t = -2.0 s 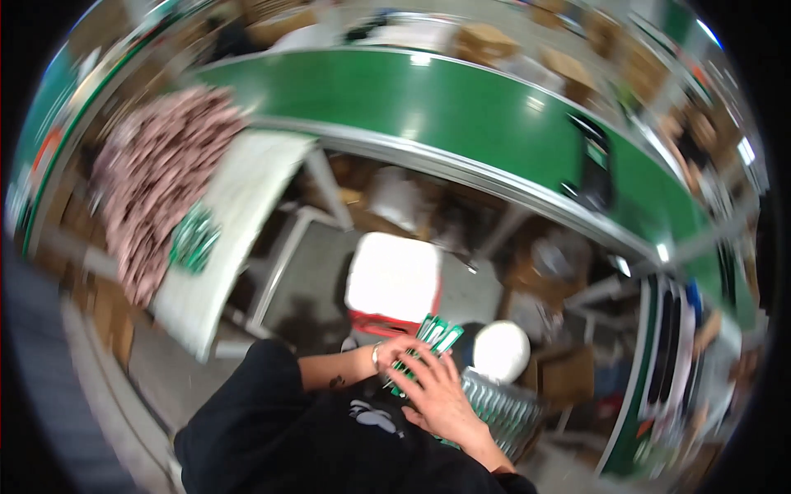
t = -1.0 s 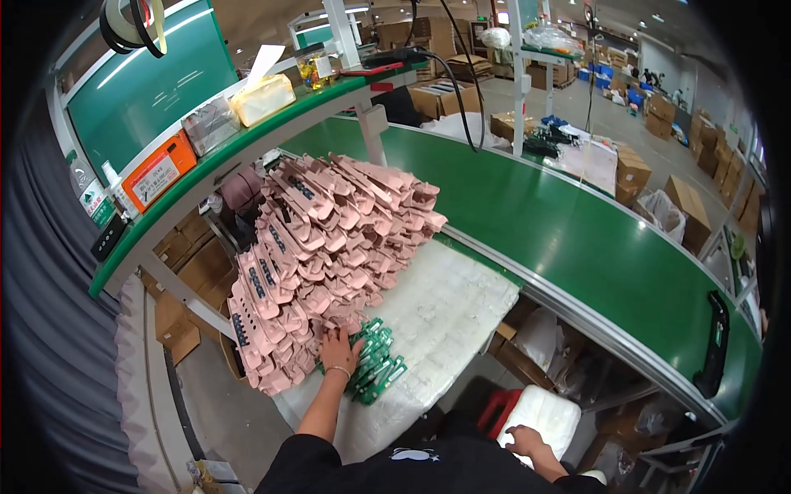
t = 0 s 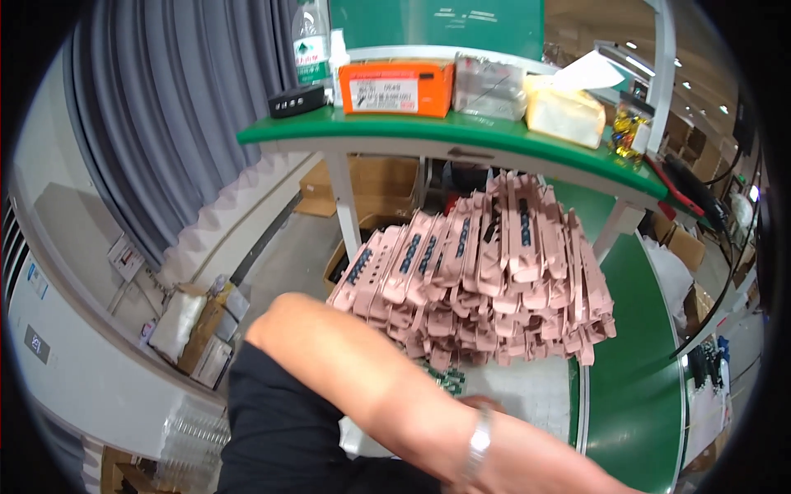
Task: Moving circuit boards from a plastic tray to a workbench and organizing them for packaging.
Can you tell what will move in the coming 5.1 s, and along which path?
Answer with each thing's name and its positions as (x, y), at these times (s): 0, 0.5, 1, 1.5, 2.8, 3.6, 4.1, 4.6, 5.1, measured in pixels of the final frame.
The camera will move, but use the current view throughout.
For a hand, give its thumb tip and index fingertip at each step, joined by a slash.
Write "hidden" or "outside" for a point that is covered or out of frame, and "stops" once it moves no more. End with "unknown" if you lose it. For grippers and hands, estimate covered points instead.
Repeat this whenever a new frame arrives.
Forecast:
orange cardboard box of screws: (397, 89) (397, 89) (410, 86) (398, 86) (353, 213) (319, 396) (345, 386) (349, 381) (349, 381)
white plastic zip tie: hidden hidden hidden hidden hidden (338, 399) (338, 399) (347, 391) (356, 362)
left hand: outside (420, 33)/(399, 42) (412, 75)/(382, 62) (391, 84)/(361, 72) (241, 132)/(334, 133) (300, 401)/(310, 381) (324, 376)/(322, 367) (345, 390)/(341, 385) (343, 352)/(344, 355)
right hand: (464, 421)/(462, 401) (477, 428)/(479, 410) (503, 414)/(506, 394) (500, 174)/(506, 133) (484, 272)/(509, 223) (356, 441)/(347, 426) (487, 417)/(491, 407) (483, 410)/(488, 400) (495, 412)/(499, 404)

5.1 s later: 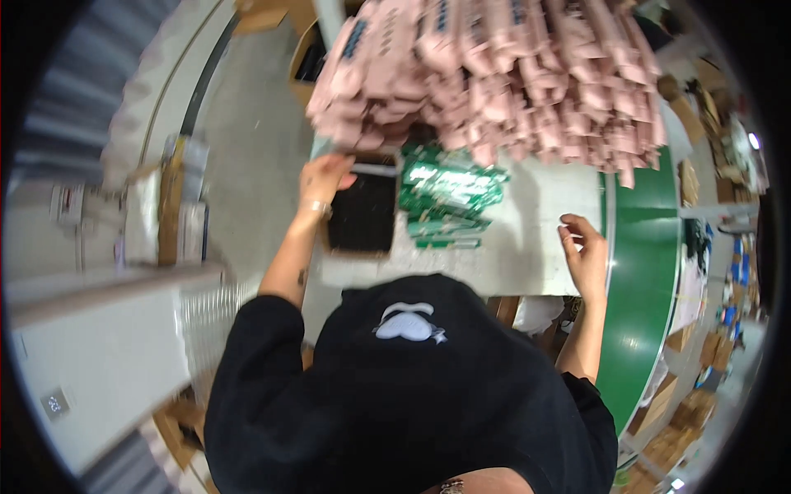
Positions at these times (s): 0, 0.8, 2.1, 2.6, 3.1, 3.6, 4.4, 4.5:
white plastic zip tie: (366, 168) hidden (344, 196) stops
left hand: (348, 159)/(348, 162) (356, 161)/(349, 157) (552, 231)/(550, 219) (517, 288)/(530, 274) (512, 289)/(545, 285) (509, 296)/(543, 289) stops

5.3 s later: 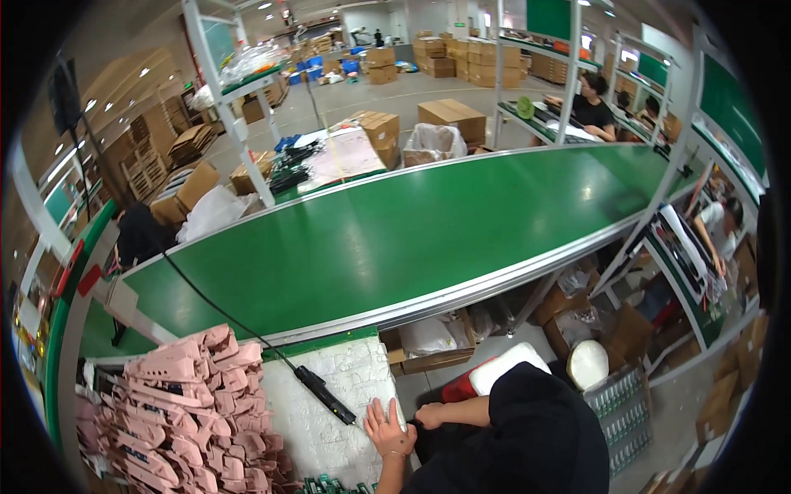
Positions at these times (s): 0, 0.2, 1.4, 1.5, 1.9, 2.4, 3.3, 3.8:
left hand: (411, 426)/(394, 401) (410, 426)/(393, 402) outside unknown
right hand: (424, 425)/(421, 421) (425, 423)/(421, 419) (64, 294)/(81, 223) (61, 295)/(84, 248) (52, 306)/(82, 271) (52, 307)/(74, 266) (57, 295)/(67, 230) (65, 274)/(75, 219)

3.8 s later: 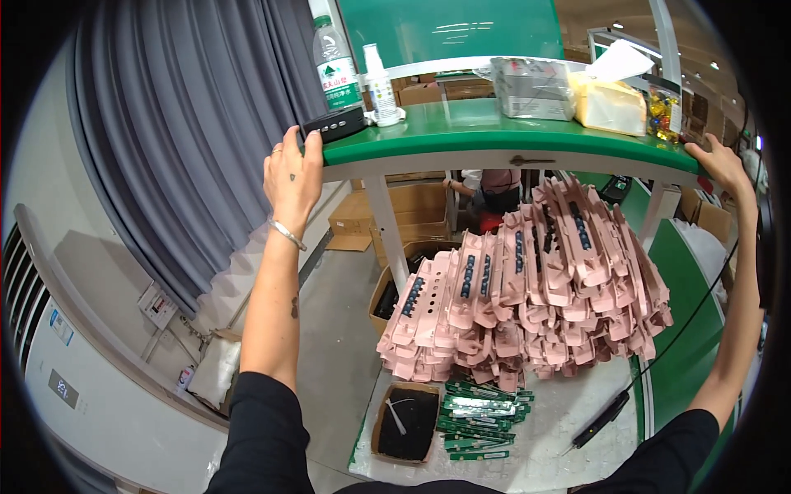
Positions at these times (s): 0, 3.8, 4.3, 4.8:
round black speaker: (334, 123) (494, 475) (521, 467) (542, 444)
left hand: (312, 134)/(294, 129) (475, 489)/(494, 459) (507, 485)/(521, 458) (518, 475)/(533, 440)

